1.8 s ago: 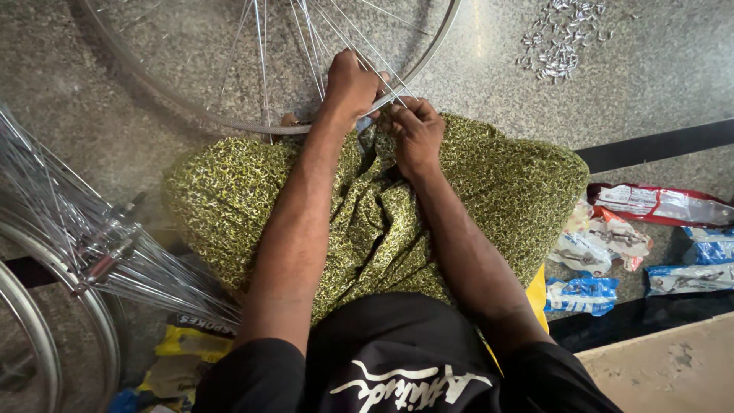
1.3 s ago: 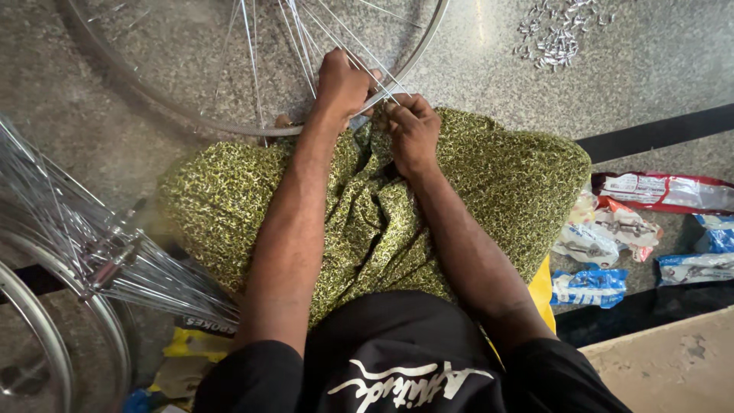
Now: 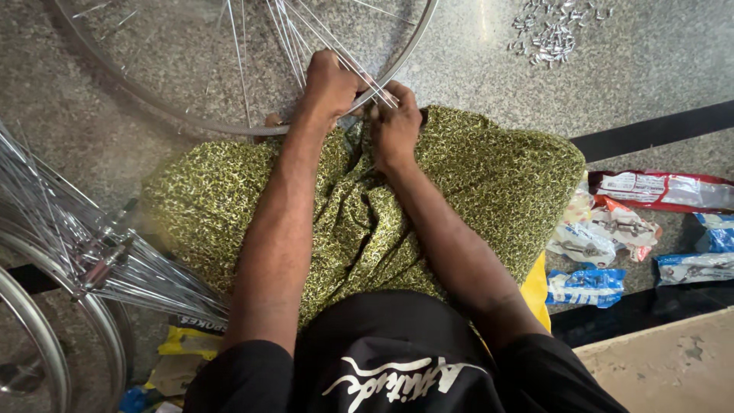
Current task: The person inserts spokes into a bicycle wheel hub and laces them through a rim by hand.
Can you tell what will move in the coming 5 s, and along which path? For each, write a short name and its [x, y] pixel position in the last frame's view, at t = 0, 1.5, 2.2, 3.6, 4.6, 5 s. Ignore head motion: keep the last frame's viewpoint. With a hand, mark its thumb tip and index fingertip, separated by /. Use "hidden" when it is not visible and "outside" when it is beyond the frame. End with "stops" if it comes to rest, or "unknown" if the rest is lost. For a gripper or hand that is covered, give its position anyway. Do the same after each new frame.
partly laced bicycle wheel: [248, 40] [250, 26] outside outside [273, 32] [264, 27]
left hand: [364, 80]/[358, 73] [316, 101]/[310, 97] [314, 11]/[307, 11] [363, 88]/[358, 95] [372, 90]/[371, 83] [373, 89]/[373, 87]
right hand: [379, 99]/[382, 84] [435, 81]/[423, 77] outside [424, 105]/[419, 95] [426, 78]/[418, 76] [419, 79]/[415, 77]

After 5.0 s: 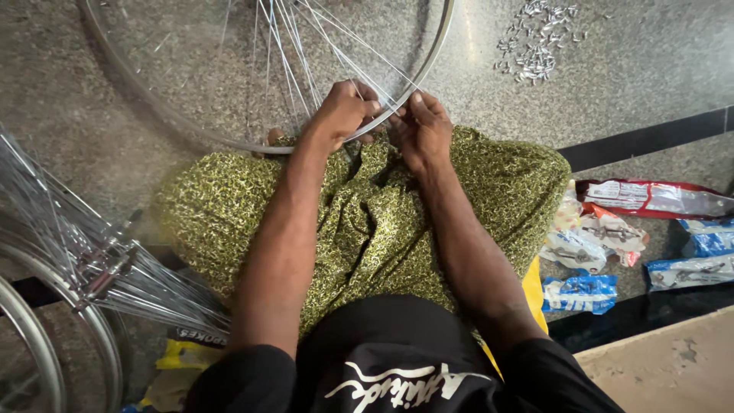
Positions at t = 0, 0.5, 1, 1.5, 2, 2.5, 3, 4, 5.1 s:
partly laced bicycle wheel: [273, 48] [273, 51] [271, 53] [274, 52] [273, 50] [276, 44] [270, 48] [255, 45] [283, 46]
left hand: [375, 104]/[375, 102] [374, 95]/[365, 87] [377, 95]/[364, 88] [377, 99]/[368, 93] [373, 102]/[363, 96] [371, 105]/[360, 99] [372, 104]/[359, 98] [328, 105]/[305, 77] [372, 116]/[368, 111]
right hand: [419, 94]/[415, 92] [389, 124]/[385, 115] [388, 123]/[385, 116] [389, 114]/[382, 114] [403, 109]/[386, 107] [410, 110]/[380, 104] [382, 117]/[376, 107] [413, 120]/[410, 110] [387, 134]/[393, 131]

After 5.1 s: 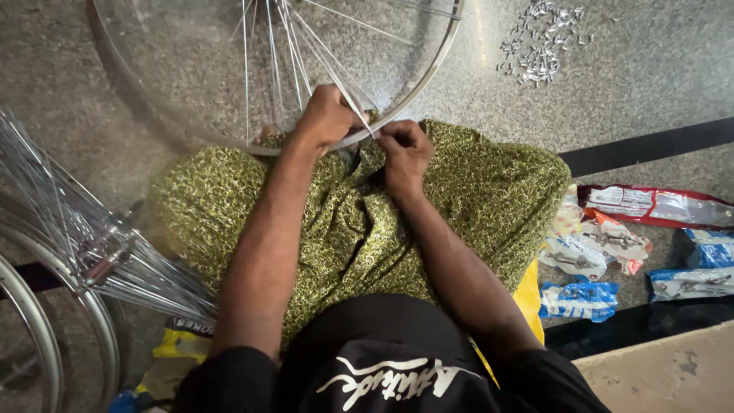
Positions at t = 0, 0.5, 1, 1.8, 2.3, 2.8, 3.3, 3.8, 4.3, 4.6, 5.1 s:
partly laced bicycle wheel: [280, 48] [273, 56] [273, 59] [280, 51] [275, 42] [272, 41] [268, 39] [269, 36] [271, 14] outside outside
left hand: [368, 120]/[363, 115] [370, 104]/[358, 96] [368, 104]/[356, 97] [381, 117]/[373, 119] [377, 104]/[367, 120] [378, 102]/[364, 120] [365, 87]/[360, 105] [371, 107]/[364, 111] [366, 108]/[363, 118] [338, 127]/[336, 133] [333, 36]/[326, 38]
right hand: [383, 138]/[388, 135] [384, 124]/[391, 121] [383, 125]/[390, 123] [384, 129]/[392, 124] [383, 124]/[392, 123] [387, 120]/[391, 120] [387, 122]/[387, 119] [382, 124]/[385, 122] [392, 120]/[390, 118] [370, 60]/[368, 54] outside

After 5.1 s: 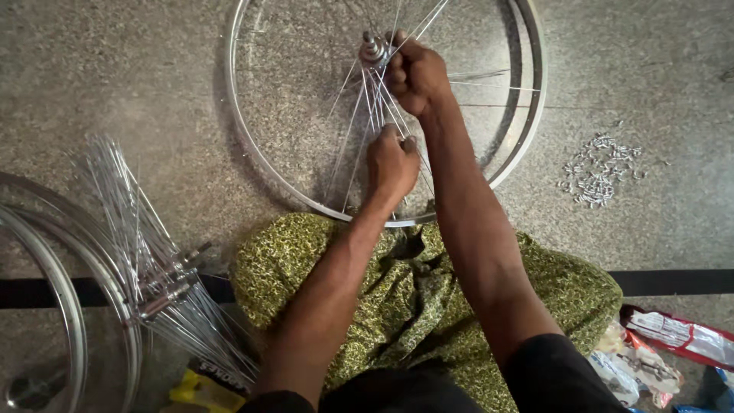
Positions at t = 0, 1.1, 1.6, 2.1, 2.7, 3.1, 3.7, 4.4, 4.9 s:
partly laced bicycle wheel: [381, 71] [381, 98] [423, 109] [386, 114] [382, 128] [386, 131] [378, 134] [371, 138] [368, 137]
left hand: [410, 141]/[403, 140] [438, 186]/[434, 186] [446, 216]/[443, 213] [453, 202]/[448, 199] [457, 201]/[455, 198] [469, 202]/[464, 197] [464, 201]/[458, 195] stops
right hand: [403, 42]/[398, 49] [576, 185]/[617, 179] [577, 168]/[602, 155] [585, 170]/[588, 164] [607, 186]/[602, 182] [604, 188]/[606, 184] [515, 233]/[510, 220] [463, 227]/[468, 225] [460, 223]/[468, 223]

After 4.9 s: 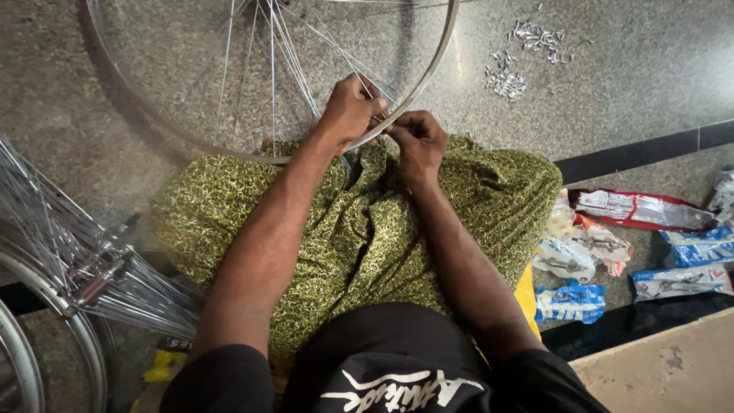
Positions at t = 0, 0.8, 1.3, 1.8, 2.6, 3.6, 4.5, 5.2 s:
partly laced bicycle wheel: [273, 50] [273, 38] [270, 33] [272, 41] [269, 42] [281, 36] [273, 45] [274, 56]
left hand: [386, 101]/[379, 96] [384, 113]/[380, 114] [389, 110]/[379, 119] [383, 106]/[369, 120] [378, 110]/[368, 125] [353, 134]/[343, 148] [369, 100]/[363, 103] [381, 100]/[369, 97]
right hand: [392, 128]/[399, 126] [389, 129]/[397, 123] [386, 124]/[394, 119] [386, 129]/[393, 121] [403, 125]/[404, 122] [412, 114]/[410, 108] [389, 133]/[388, 132] [389, 127]/[392, 129]

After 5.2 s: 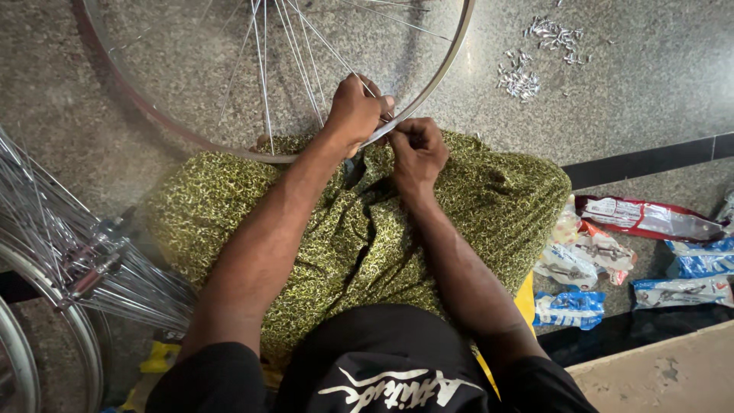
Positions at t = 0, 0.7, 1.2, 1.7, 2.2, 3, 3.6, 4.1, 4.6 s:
left hand: [390, 99]/[378, 96] [387, 100]/[375, 100] [381, 98]/[370, 97] [381, 99]/[371, 99] [370, 105]/[365, 104] [391, 113]/[380, 125] [384, 112]/[380, 119] [375, 95]/[367, 118] [378, 114]/[364, 126]
right hand: [397, 129]/[400, 130] [393, 128]/[406, 127] [391, 129]/[397, 127] [388, 133]/[393, 133] [387, 131]/[394, 130] [387, 127]/[398, 124] [385, 132]/[393, 126] [383, 134]/[390, 129] [382, 137]/[390, 133]

